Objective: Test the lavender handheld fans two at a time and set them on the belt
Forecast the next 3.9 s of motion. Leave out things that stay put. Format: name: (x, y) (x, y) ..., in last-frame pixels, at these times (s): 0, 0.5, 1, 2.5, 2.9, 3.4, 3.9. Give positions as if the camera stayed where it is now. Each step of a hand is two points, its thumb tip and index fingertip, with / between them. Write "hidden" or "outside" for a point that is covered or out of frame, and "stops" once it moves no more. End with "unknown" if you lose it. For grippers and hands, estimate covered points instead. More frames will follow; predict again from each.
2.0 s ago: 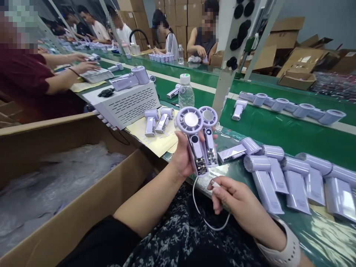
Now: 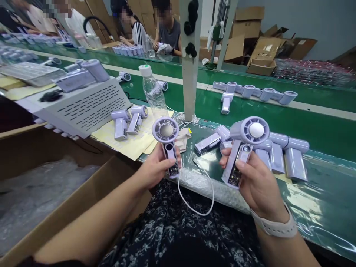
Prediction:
lavender handheld fan: (168, 143) (187, 145) (184, 146) (201, 160) (203, 163) (203, 168) (217, 167)
lavender handheld fan: (245, 148) (227, 158) (224, 167) (232, 170) (232, 170) (237, 177) (258, 175)
left hand: (175, 160)/(174, 143) (198, 164)/(192, 151) (194, 161)/(191, 147) (192, 155)/(195, 154) (196, 156)/(202, 152) (212, 172)/(216, 164) (217, 174)/(218, 158)
right hand: (232, 156)/(229, 149) (221, 167)/(217, 162) (219, 173)/(214, 168) (240, 162)/(224, 156) (241, 160)/(227, 157) (242, 165)/(231, 172) (265, 164)/(251, 163)

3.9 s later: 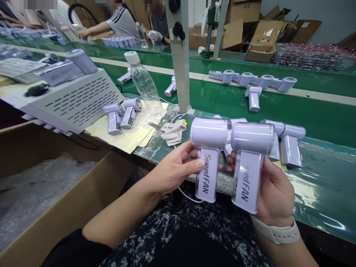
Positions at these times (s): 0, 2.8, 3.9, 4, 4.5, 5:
lavender handheld fan: (209, 156) (219, 156) hidden hidden hidden hidden
lavender handheld fan: (250, 162) (269, 165) outside hidden hidden hidden
lavender handheld fan: (203, 131) (203, 131) (175, 136) (183, 135) (139, 127) (149, 123)
lavender handheld fan: (254, 97) (254, 97) (278, 89) (249, 81) (152, 120) (172, 116)
white charging cable: (190, 199) (190, 199) (190, 199) (190, 199) (187, 199) (183, 203)
left hand: (208, 162)/(210, 147) (212, 140)/(196, 104) (182, 132)/(181, 136) (184, 124)/(191, 133) (121, 127)/(156, 121) (119, 114)/(166, 128)
right hand: (259, 151)/(244, 150) (290, 171)/(275, 124) (273, 89)/(272, 92) (257, 99)/(252, 100) (188, 152)/(188, 149) (177, 166)/(184, 181)

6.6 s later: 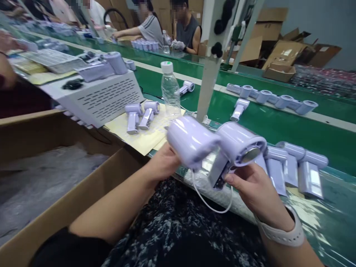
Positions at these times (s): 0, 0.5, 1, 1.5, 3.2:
lavender handheld fan: (191, 145) (221, 156) (222, 158) (223, 159) hidden
lavender handheld fan: (234, 152) (284, 183) (266, 170) (267, 173) (298, 182)
left hand: (191, 154)/(196, 141) (234, 181)/(233, 157) (234, 186)/(229, 162) (234, 188)/(231, 165) unknown
right hand: (219, 169)/(219, 155) (281, 199)/(258, 183) (258, 181)/(247, 173) (259, 186)/(248, 175) (305, 185)/(284, 177)

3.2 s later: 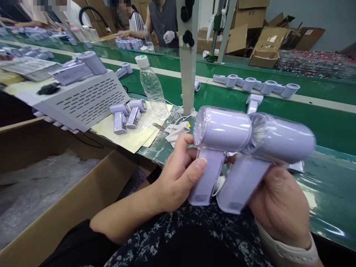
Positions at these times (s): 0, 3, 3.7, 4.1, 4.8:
lavender handheld fan: hidden hidden (138, 163) (128, 162) (117, 169)
lavender handheld fan: (264, 156) outside hidden hidden hidden
lavender handheld fan: (254, 103) (254, 103) (197, 111) (174, 114) (165, 124)
lavender handheld fan: (196, 87) (196, 87) (173, 109) (162, 118) (175, 129)
thin metal blade: (159, 127) (159, 127) (159, 127) (159, 127) (151, 119)
right hand: (269, 158)/(252, 153) (338, 146)/(355, 147) unknown

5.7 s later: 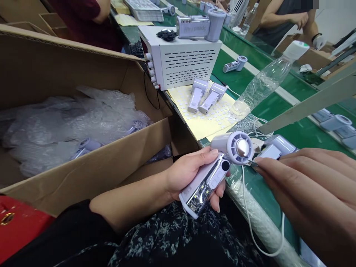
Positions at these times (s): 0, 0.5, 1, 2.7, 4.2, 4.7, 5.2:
lavender handheld fan: (217, 169) (222, 170) (224, 173) (232, 171) (238, 179) (233, 176) (237, 190)
thin metal blade: (253, 163) (255, 164) (256, 164) (316, 186) (285, 192) (289, 213) (298, 194)
left hand: (215, 149)/(228, 172) (219, 150)/(225, 163) (229, 153)/(230, 159) (238, 160)/(235, 151) (238, 159)/(242, 161) (228, 151)/(244, 186) (241, 159)/(252, 181)
right hand: (272, 184)/(255, 173) (272, 190)/(250, 172) (269, 179)/(261, 177) (305, 179)/(311, 167) (273, 181)/(266, 184) (286, 202)/(284, 181) (328, 208)/(302, 197)

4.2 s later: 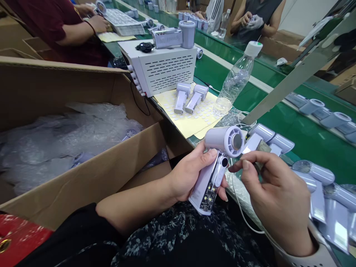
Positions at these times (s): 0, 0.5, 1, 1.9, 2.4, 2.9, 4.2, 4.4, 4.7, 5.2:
lavender handheld fan: (217, 165) (213, 163) (214, 173) (219, 178) (220, 178) (221, 171) (228, 165) (228, 167) (229, 171) (212, 165)
thin metal blade: (257, 169) (256, 185) (259, 167) (252, 166) (254, 168) (259, 163) (270, 166) (273, 166) (277, 165) hidden
left hand: (214, 147)/(221, 149) (207, 142)/(222, 170) (216, 146)/(225, 163) (216, 151)/(228, 155) (219, 152)/(225, 160) (222, 151)/(224, 141) (237, 158)/(224, 134) (236, 157)/(227, 137) (232, 153)/(231, 143) (205, 143)/(218, 177)
right hand: (246, 162)/(240, 165) (253, 175)/(247, 157) (276, 171)/(261, 168) (270, 169)/(248, 167) (278, 170)/(255, 172) (252, 169)/(252, 159) (251, 160)/(252, 164) (251, 160)/(253, 166) (254, 159)/(256, 166) (246, 152)/(250, 158)

